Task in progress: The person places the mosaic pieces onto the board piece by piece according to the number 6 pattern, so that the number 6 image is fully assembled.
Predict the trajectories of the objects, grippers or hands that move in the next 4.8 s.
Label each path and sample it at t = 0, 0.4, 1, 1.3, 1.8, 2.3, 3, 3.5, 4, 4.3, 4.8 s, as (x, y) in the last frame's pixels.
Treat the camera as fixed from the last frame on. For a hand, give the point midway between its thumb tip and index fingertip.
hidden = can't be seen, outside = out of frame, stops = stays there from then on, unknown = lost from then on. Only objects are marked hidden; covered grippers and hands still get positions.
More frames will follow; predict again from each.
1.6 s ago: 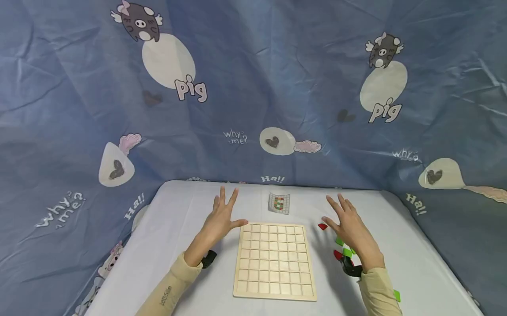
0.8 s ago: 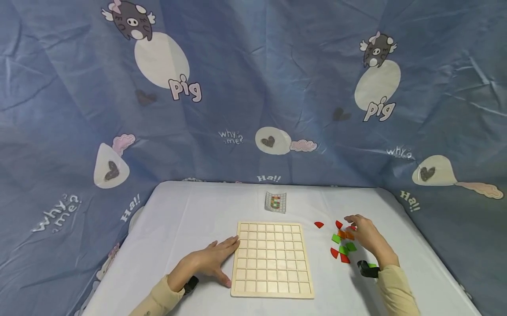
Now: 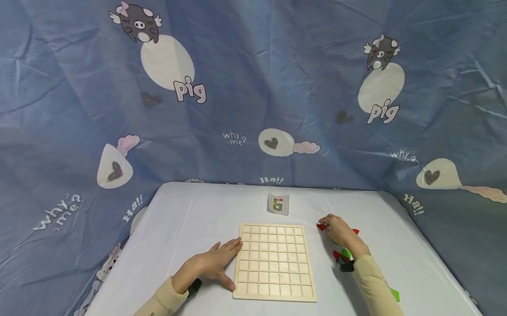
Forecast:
red quarter-circle tile: (321, 226) (322, 227) (322, 226) (322, 225) (310, 226) (289, 233) (281, 236) stops
right hand: (316, 227) (316, 228) (315, 228) (315, 228) (303, 227) (282, 234) (276, 237) (276, 237) (274, 237) (275, 237) (281, 234)

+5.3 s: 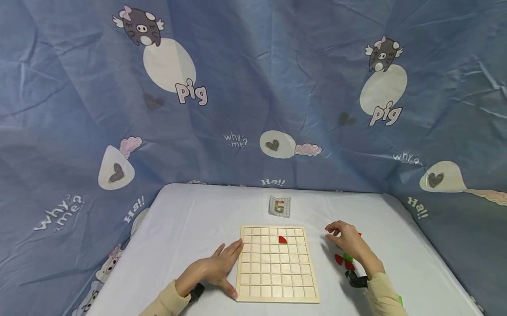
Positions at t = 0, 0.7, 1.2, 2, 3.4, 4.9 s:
orange square tile: (346, 240) (346, 239) (347, 240) (345, 234) (280, 234) (273, 240)
right hand: (320, 233) (342, 241) (343, 243) (340, 236) (276, 235) (268, 240)

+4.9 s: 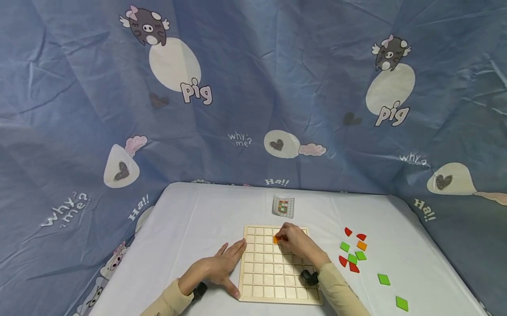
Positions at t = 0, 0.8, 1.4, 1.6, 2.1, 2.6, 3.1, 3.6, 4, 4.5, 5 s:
red quarter-circle tile: (348, 232) (348, 232) (348, 232) (348, 232) (348, 232) (347, 232) (345, 232) (343, 232) (342, 232) (338, 231) (313, 229)
right hand: (271, 240) (281, 235) (322, 228) (332, 227) (345, 230) (342, 234) (340, 233) (339, 234) (338, 234) (334, 234) (309, 229)

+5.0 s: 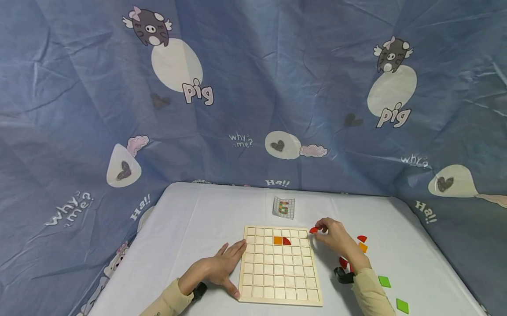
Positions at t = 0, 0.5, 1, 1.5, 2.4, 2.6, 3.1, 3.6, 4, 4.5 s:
red quarter-circle tile: (314, 230) (283, 234) (271, 237) stops
right hand: (310, 231) (279, 234) (266, 238) (263, 240) (264, 241) (264, 241) (264, 240) (297, 234) (333, 241) (343, 249)

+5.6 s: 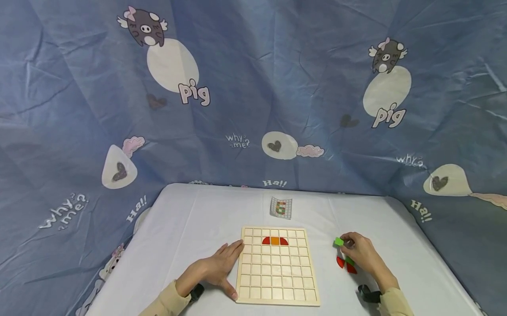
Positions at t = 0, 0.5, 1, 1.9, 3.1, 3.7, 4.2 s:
green square tile: (339, 241) (312, 234) (282, 241) (266, 249) stops
right hand: (336, 243) (308, 236) (278, 241) (261, 249) (263, 248) (308, 237) (352, 244)

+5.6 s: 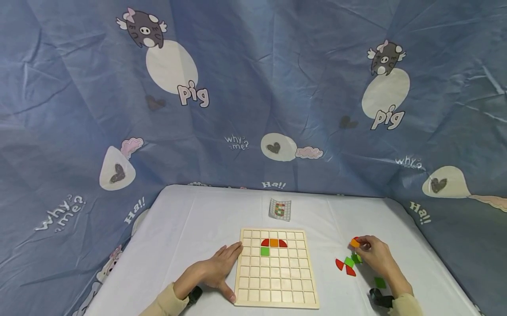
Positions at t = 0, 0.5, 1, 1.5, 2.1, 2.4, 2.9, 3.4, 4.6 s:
orange square tile: (355, 243) (332, 239) (288, 248) (267, 258) stops
right hand: (351, 246) (328, 241) (284, 248) (263, 258) (260, 261) (260, 261) (260, 261) (260, 261) (328, 254)

